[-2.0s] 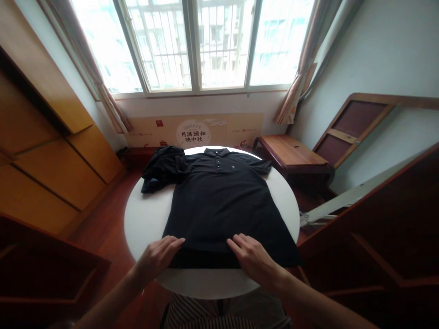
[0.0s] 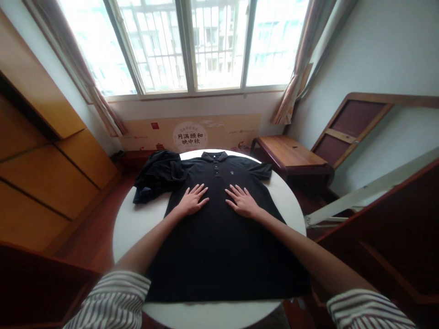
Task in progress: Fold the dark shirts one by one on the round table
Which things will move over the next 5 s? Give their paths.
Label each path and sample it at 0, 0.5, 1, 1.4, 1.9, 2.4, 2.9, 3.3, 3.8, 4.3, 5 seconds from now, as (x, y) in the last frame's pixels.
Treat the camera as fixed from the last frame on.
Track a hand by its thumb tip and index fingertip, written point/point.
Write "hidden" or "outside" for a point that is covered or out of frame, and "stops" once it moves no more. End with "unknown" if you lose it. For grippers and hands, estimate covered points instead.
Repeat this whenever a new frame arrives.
right hand: (226, 202)/(225, 191) (263, 163)/(265, 167) (241, 172)/(243, 166) (234, 168)/(240, 164) (217, 184)/(217, 174) (209, 194)/(210, 186) unknown

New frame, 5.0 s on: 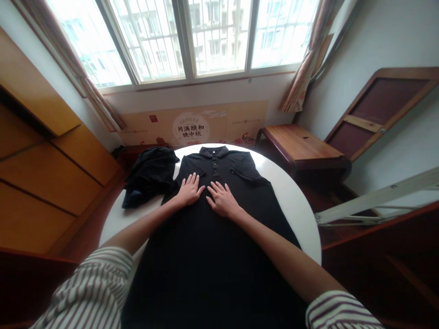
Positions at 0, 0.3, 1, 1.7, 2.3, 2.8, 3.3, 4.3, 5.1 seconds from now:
black polo shirt: (215, 219) (215, 219) (215, 219) (215, 219) (215, 219) (219, 218) (220, 215) (218, 236) (221, 254)
left hand: (203, 187)/(199, 176) (199, 195)/(196, 182) (184, 240)/(188, 218) (108, 320)/(145, 307) (135, 288)/(135, 291) (185, 163)/(186, 162) (188, 156)/(186, 156) (150, 213)/(153, 211) (142, 262)/(148, 256)
right hand: (207, 198)/(207, 187) (205, 199)/(207, 187) (238, 283)/(231, 247) (330, 319)/(287, 295) (332, 297)/(303, 281) (255, 161)/(256, 159) (241, 153)/(248, 152) unknown

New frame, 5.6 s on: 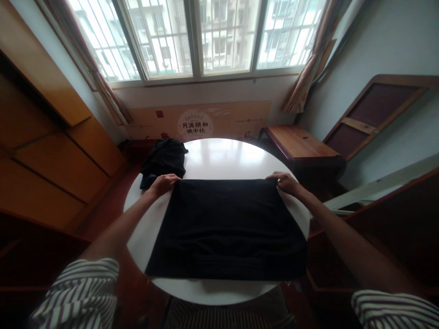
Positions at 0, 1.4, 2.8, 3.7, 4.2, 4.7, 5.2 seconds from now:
black polo shirt: (226, 224) (225, 201) stops
left hand: (176, 182)/(181, 181) (217, 180)/(215, 171) (208, 185)/(211, 179) (208, 174)/(207, 167) (203, 196)/(205, 187) (278, 221)/(274, 218) (288, 215)/(286, 215)
right hand: (276, 183)/(266, 182) (229, 179)/(232, 171) (214, 221)/(212, 216) (238, 192)/(240, 181) (239, 193)/(240, 183) (272, 167)/(273, 171) (267, 165)/(268, 165)

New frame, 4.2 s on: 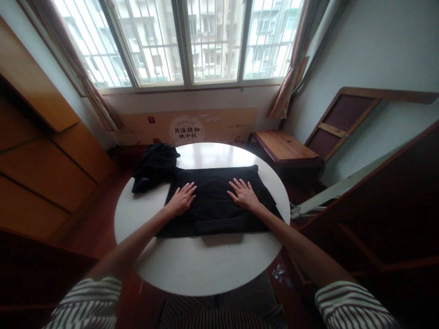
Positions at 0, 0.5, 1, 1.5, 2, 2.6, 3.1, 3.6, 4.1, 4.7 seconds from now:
black polo shirt: (217, 198) (218, 197) (218, 197) (218, 198) (218, 198) (220, 197) (220, 197) (232, 200) (242, 192) (245, 195)
left hand: (194, 197)/(197, 188) (263, 215)/(259, 213) (273, 210)/(271, 210) (239, 201)/(236, 203) (176, 201)/(173, 200) (172, 203)/(171, 213) (174, 199)/(166, 197) (230, 185)/(227, 176) (273, 220)/(265, 195) (250, 227)/(258, 217)
right hand: (229, 193)/(230, 183) (258, 168)/(259, 171) (253, 166)/(255, 166) (234, 179)/(232, 175) (194, 182)/(195, 186) (179, 171)/(180, 171) (183, 205)/(184, 197) (225, 161)/(215, 167) (244, 175)/(245, 172) (249, 172)/(251, 170)

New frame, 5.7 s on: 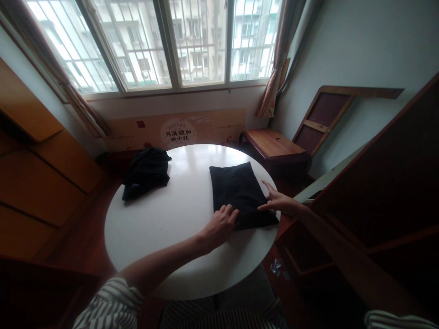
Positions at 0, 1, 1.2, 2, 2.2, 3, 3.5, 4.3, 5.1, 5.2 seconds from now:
black polo shirt: (237, 192) (225, 193) (211, 196) (208, 202) (210, 200) (209, 203) (210, 204) (205, 200) stops
left hand: (238, 222)/(238, 214) (208, 203)/(199, 190) (192, 210)/(188, 199) (223, 238)/(229, 232) (220, 219)/(226, 217) (189, 172)/(189, 174) (188, 172)/(188, 174) (197, 243)/(201, 228) (184, 244)/(185, 250) (184, 244)/(184, 251)
right hand: (258, 208)/(262, 182) (237, 196)/(236, 189) (224, 199)/(223, 190) (213, 166)/(214, 165) (215, 168)/(218, 161) (222, 190)/(225, 185) (213, 166)/(216, 167) (230, 222)/(240, 222) (238, 220)/(244, 222) (239, 223)/(246, 225)

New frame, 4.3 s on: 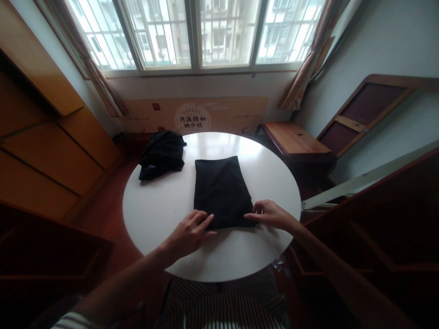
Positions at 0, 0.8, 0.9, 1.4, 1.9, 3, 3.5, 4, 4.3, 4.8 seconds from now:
left hand: (211, 231)/(215, 217) (197, 230)/(197, 235) (198, 230)/(197, 236) (227, 227)/(228, 216) (226, 235)/(228, 221) (196, 237)/(193, 241) (204, 235)/(202, 239) (201, 206)/(204, 197) (200, 213)/(202, 201) (209, 233)/(217, 214)
right hand: (245, 215)/(255, 217) (255, 215)/(260, 218) (255, 218)/(261, 221) (234, 166)/(237, 165) (226, 155)/(226, 156) (191, 163)/(196, 161) (191, 162)/(194, 161) (190, 180)/(191, 172) (184, 178)/(188, 168) (182, 173)/(189, 164)

